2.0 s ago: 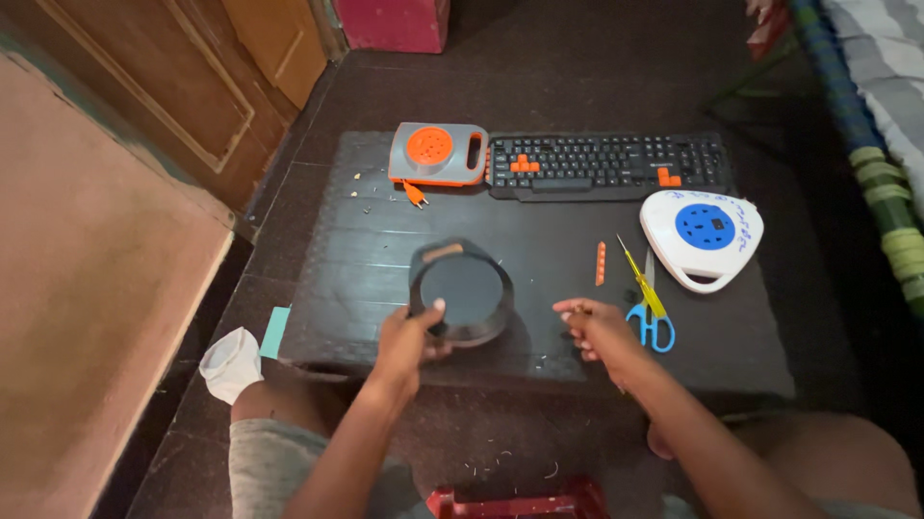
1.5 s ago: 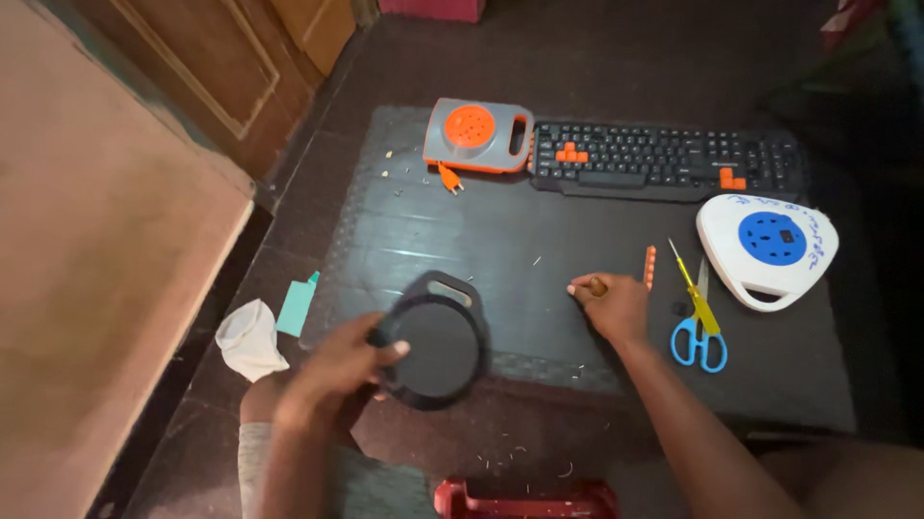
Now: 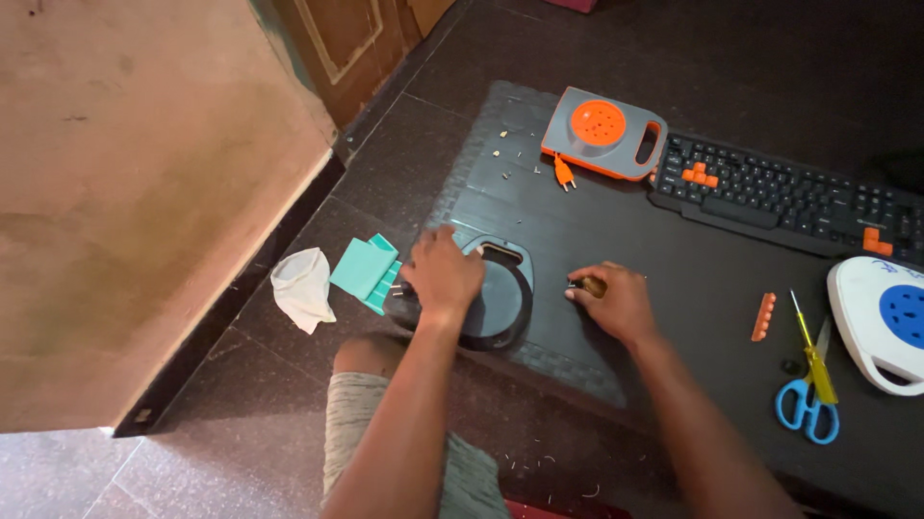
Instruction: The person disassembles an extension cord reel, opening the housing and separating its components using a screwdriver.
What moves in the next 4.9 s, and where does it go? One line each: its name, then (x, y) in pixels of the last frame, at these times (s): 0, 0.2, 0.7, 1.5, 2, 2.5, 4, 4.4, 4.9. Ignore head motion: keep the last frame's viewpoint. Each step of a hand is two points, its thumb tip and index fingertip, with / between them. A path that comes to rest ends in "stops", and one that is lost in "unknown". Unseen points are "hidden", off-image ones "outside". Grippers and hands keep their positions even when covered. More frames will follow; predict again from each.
black round extension cord reel: (492, 296) (491, 293) (521, 294) (566, 307) stops
amber-handled screwdriver: (592, 287) (593, 285) (616, 288) (635, 306) (688, 299) (656, 304) (539, 205) (505, 220) (481, 235)
left hand: (477, 251)/(451, 227) (479, 263)/(439, 252) (504, 276)/(470, 268) (512, 266)/(498, 279) (502, 225)/(505, 225) (503, 224)/(506, 226) (476, 231)/(480, 224) (462, 218)/(472, 219) (452, 229)/(454, 232)
right hand: (570, 290)/(574, 276) (567, 288)/(574, 277) (594, 285)/(603, 287) (627, 305)/(625, 296) (657, 297)/(661, 291) (639, 302)/(641, 287) (525, 221)/(529, 209) (493, 232)/(497, 226) (471, 242)/(474, 234)

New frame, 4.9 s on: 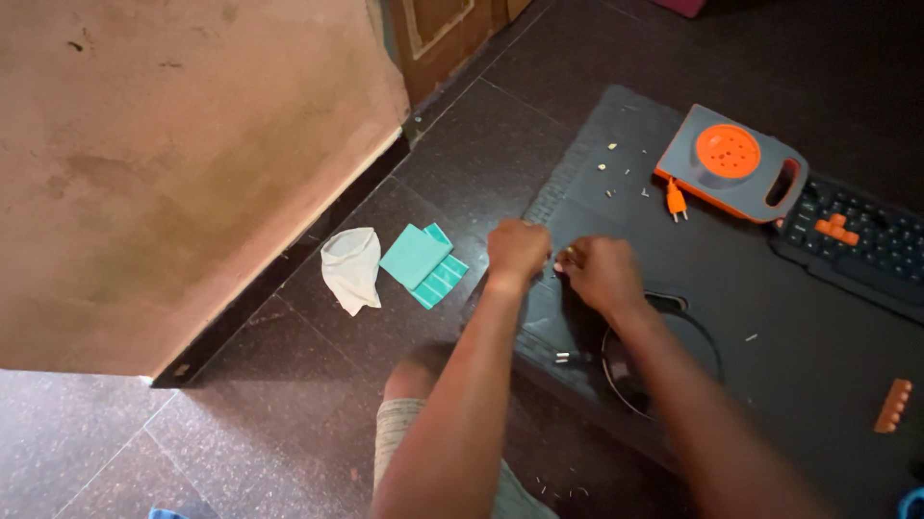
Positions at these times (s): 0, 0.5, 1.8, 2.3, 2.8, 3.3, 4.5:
black round extension cord reel: (667, 355) (667, 355) (724, 416) (730, 432) (735, 459) (739, 487) outside
amber-handled screwdriver: (575, 258) (774, 332) outside outside outside (922, 469) outside
left hand: (540, 244)/(539, 247) (544, 225)/(549, 228) (720, 447)/(715, 387) (727, 453)/(726, 389) (751, 451)/(724, 415) (752, 476)/(738, 437) outside/(827, 504)
right hand: (562, 264)/(566, 255) (756, 308)/(745, 327) outside outside outside (912, 472)/outside outside

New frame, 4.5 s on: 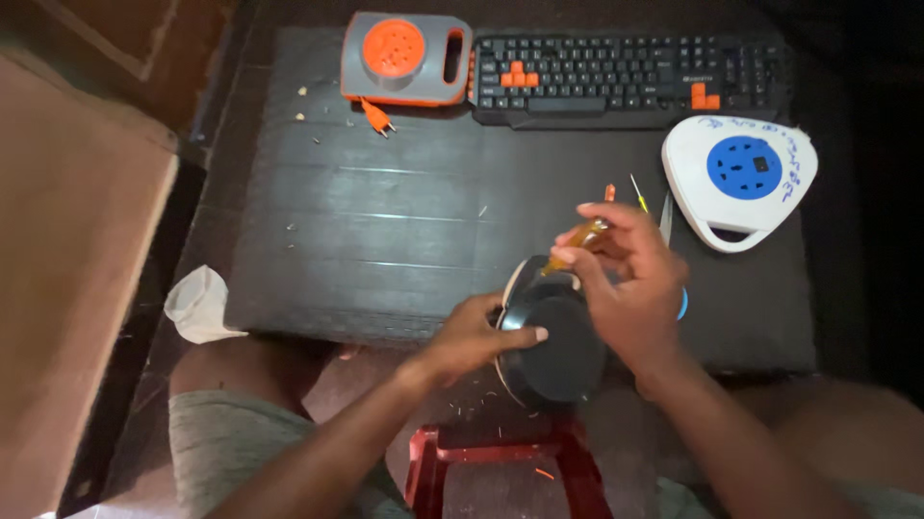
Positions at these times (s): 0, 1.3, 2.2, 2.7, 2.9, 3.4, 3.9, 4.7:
black round extension cord reel: (553, 337) outside outside (535, 452) (532, 415) (536, 410) (552, 389) (556, 386)
amber-handled screwdriver: (573, 247) outside outside (548, 457) (538, 401) (535, 400) (593, 372) (591, 372)
left hand: (544, 334)/(546, 311) outside outside (529, 447)/(520, 359) (518, 400)/(516, 332) (530, 396)/(521, 328) (529, 403)/(526, 322) (531, 396)/(533, 325)
right hand: (567, 246)/(584, 207) outside outside (525, 450)/(563, 424) (537, 392)/(553, 367) (564, 397)/(530, 377) (599, 367)/(621, 331) (595, 373)/(630, 338)

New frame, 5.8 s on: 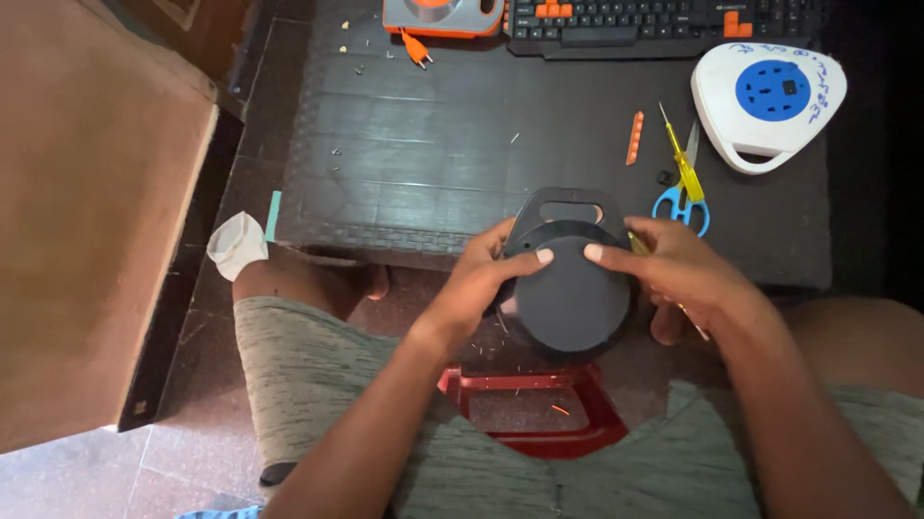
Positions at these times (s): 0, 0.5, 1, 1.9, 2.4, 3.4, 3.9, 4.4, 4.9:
black round extension cord reel: (569, 280) (579, 200) (555, 242) (588, 307) (584, 310) (565, 297) (573, 300) (569, 310) (567, 322)
amber-handled screwdriver: (657, 274) (658, 266) (675, 216) (632, 230) (609, 246) (575, 255) (591, 245) (579, 254) (590, 250)
left hand: (547, 256)/(553, 227) (489, 212)/(499, 208) (530, 238)/(521, 205) (574, 283)/(578, 249) (576, 285)/(577, 249) (559, 278)/(551, 230) (564, 280)/(562, 229) (557, 290)/(552, 242) (560, 290)/(562, 241)
right hand: (593, 251)/(601, 252) (647, 201)/(664, 215) (714, 181)/(716, 167) (635, 222)/(656, 200) (604, 244)/(616, 215) (578, 260)/(580, 225) (598, 258)/(608, 210) (575, 258)/(586, 215) (585, 278)/(545, 265)

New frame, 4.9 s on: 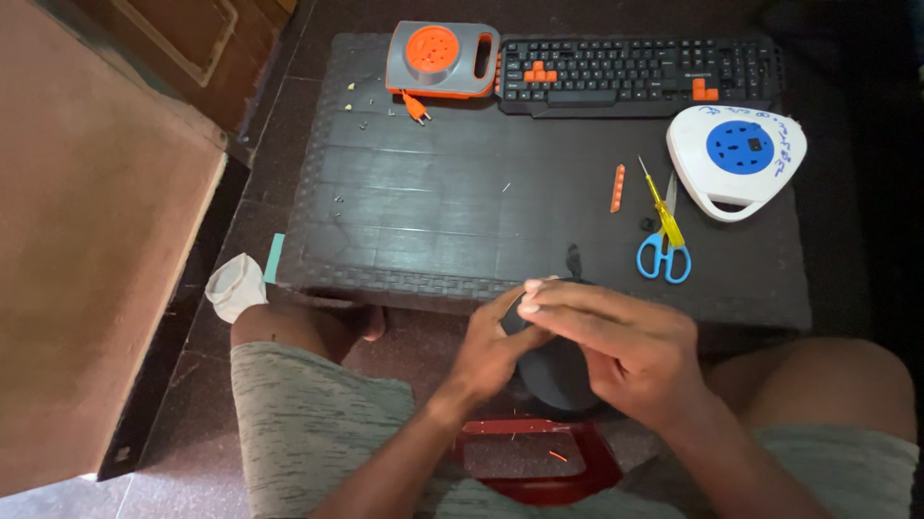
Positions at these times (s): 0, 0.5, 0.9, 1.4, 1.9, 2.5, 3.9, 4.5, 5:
black round extension cord reel: (557, 360) (569, 338) stops
right hand: (572, 317)/(535, 303) (602, 298)/(624, 247) (609, 290)/(586, 263) (599, 303)/(617, 254) (581, 322)/(592, 286) (589, 307)/(598, 286) (601, 298)/(600, 272) (589, 318)/(596, 294) (587, 320)/(594, 298)

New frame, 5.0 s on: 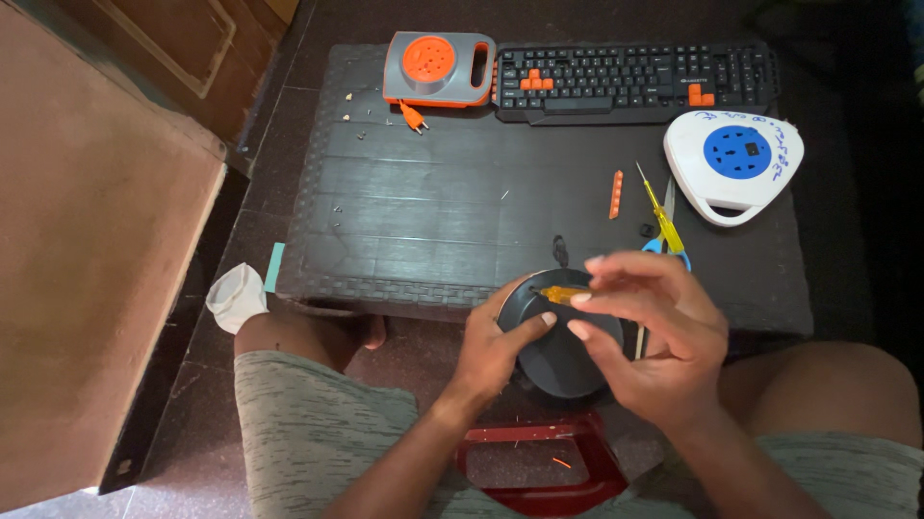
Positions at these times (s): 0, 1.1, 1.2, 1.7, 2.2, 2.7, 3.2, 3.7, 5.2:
black round extension cord reel: (560, 339) (567, 338) (566, 338) (562, 338) (564, 338) (561, 337) (564, 348) (553, 371) (567, 350)
amber-handled screwdriver: (562, 296) (581, 287) (574, 288) (567, 293) (580, 285) (570, 290) (570, 289) hidden (616, 272)
left hand: (550, 319)/(546, 277) (550, 319)/(546, 277) (550, 320)/(548, 278) (549, 320)/(547, 280) (549, 318)/(547, 279) (547, 317)/(545, 279) (555, 326)/(552, 285) (539, 331)/(546, 309) (560, 316)/(557, 299)
right hand: (580, 324)/(586, 303) (598, 299)/(611, 266) (592, 298)/(593, 272) (597, 307)/(590, 280) (600, 291)/(609, 253) (579, 300)/(587, 270) (597, 291)/(580, 271) (568, 301)/(563, 308) (607, 275)/(621, 246)

